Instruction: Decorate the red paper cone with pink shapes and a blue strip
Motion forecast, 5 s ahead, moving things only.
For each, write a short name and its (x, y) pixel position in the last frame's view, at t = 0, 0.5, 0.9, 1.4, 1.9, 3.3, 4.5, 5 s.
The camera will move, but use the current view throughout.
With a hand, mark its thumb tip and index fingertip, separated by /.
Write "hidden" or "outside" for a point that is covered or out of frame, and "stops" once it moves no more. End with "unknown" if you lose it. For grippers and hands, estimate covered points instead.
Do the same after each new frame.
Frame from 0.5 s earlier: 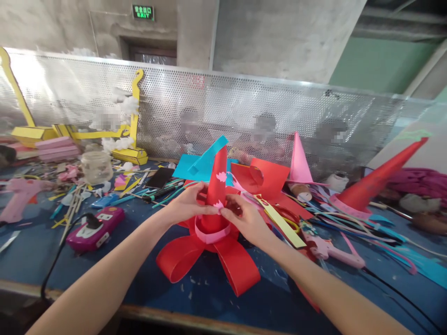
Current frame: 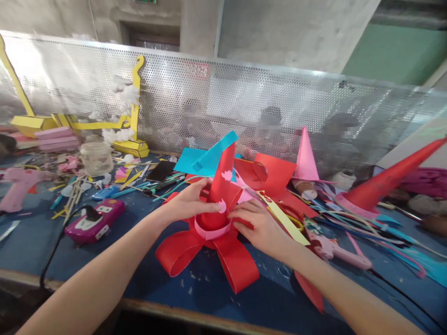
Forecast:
red paper cone with looped petals, pink shapes and a blue strip: (217, 206) (216, 209) (217, 208) (217, 207) (218, 208) (214, 200) (216, 204) (221, 186)
left hand: (225, 207)/(222, 191) (228, 210)/(223, 194) (226, 210)/(224, 195) (224, 211)/(223, 195) (222, 210)/(224, 194) (220, 206)/(220, 185) (212, 210)/(220, 185) (175, 168)/(169, 159)
right hand: (234, 219)/(228, 221) (228, 227)/(226, 236) (227, 204)/(237, 209) (222, 208)/(234, 206) (225, 211)/(234, 208) (243, 176)/(241, 174) (237, 205)/(233, 196) (219, 185)/(226, 172)

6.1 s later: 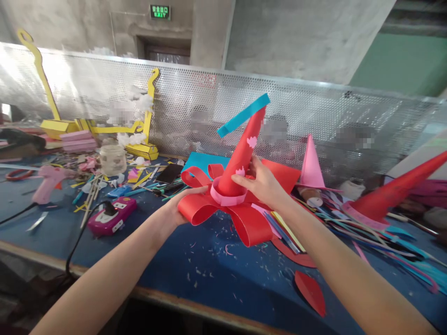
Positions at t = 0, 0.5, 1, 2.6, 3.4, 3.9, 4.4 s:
red paper cone with looped petals, pink shapes and a blue strip: (235, 177) (233, 175) (230, 173) (228, 173) (229, 175) (224, 168) (226, 170)
right hand: (232, 176)/(235, 160) (241, 170)/(242, 177) (244, 185)/(243, 193) unknown

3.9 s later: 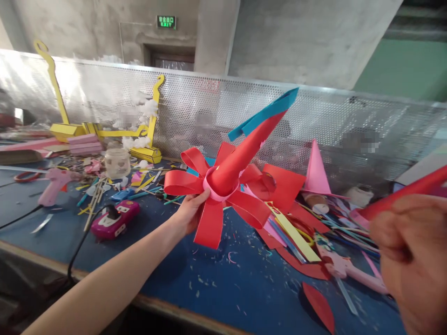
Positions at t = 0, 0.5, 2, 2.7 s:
red paper cone with looped petals, pink shapes and a blue strip: (228, 173) (230, 175) (246, 191) (259, 216)
left hand: (215, 190)/(216, 194) (217, 191)/(215, 192) (222, 200)/(223, 200) (226, 214)/(232, 209)

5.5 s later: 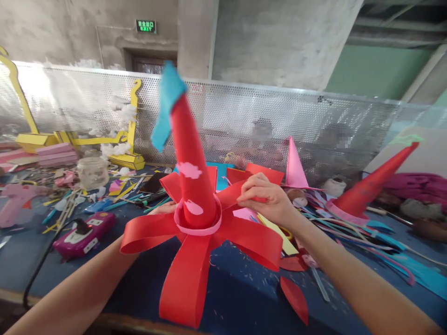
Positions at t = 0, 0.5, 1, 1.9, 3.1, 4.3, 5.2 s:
red paper cone with looped petals, pink shapes and a blue strip: hidden hidden (204, 195) (170, 159) (167, 151) (176, 154) (180, 161)
right hand: (239, 201)/(238, 204) (256, 178)/(257, 187) (225, 202)/(224, 206) (259, 256)/(267, 284) (193, 196)/(190, 193) (183, 219)/(180, 217) (192, 236)/(187, 225)

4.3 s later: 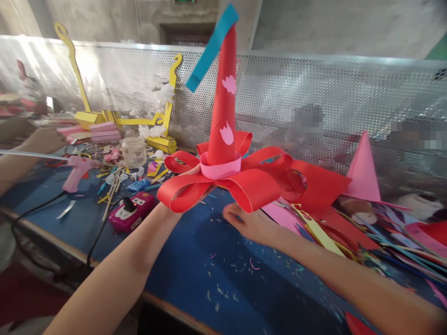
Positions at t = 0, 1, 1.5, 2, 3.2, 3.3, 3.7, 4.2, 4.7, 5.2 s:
red paper cone with looped petals, pink shapes and a blue strip: (221, 144) (224, 152) (231, 160) hidden (282, 169) (283, 167) (274, 174) (266, 179) (248, 192) (248, 205)
left hand: (202, 166)/(208, 161) (205, 173)/(208, 162) (208, 175)/(214, 170) unknown
right hand: (221, 217)/(216, 213) (235, 240)/(224, 223) (227, 249)/(220, 225) (295, 210)/(290, 207) (281, 160)/(285, 155) (281, 160)/(286, 156) (273, 167)/(276, 161) (266, 171)/(269, 164) (244, 188)/(248, 178) (260, 201)/(259, 190)

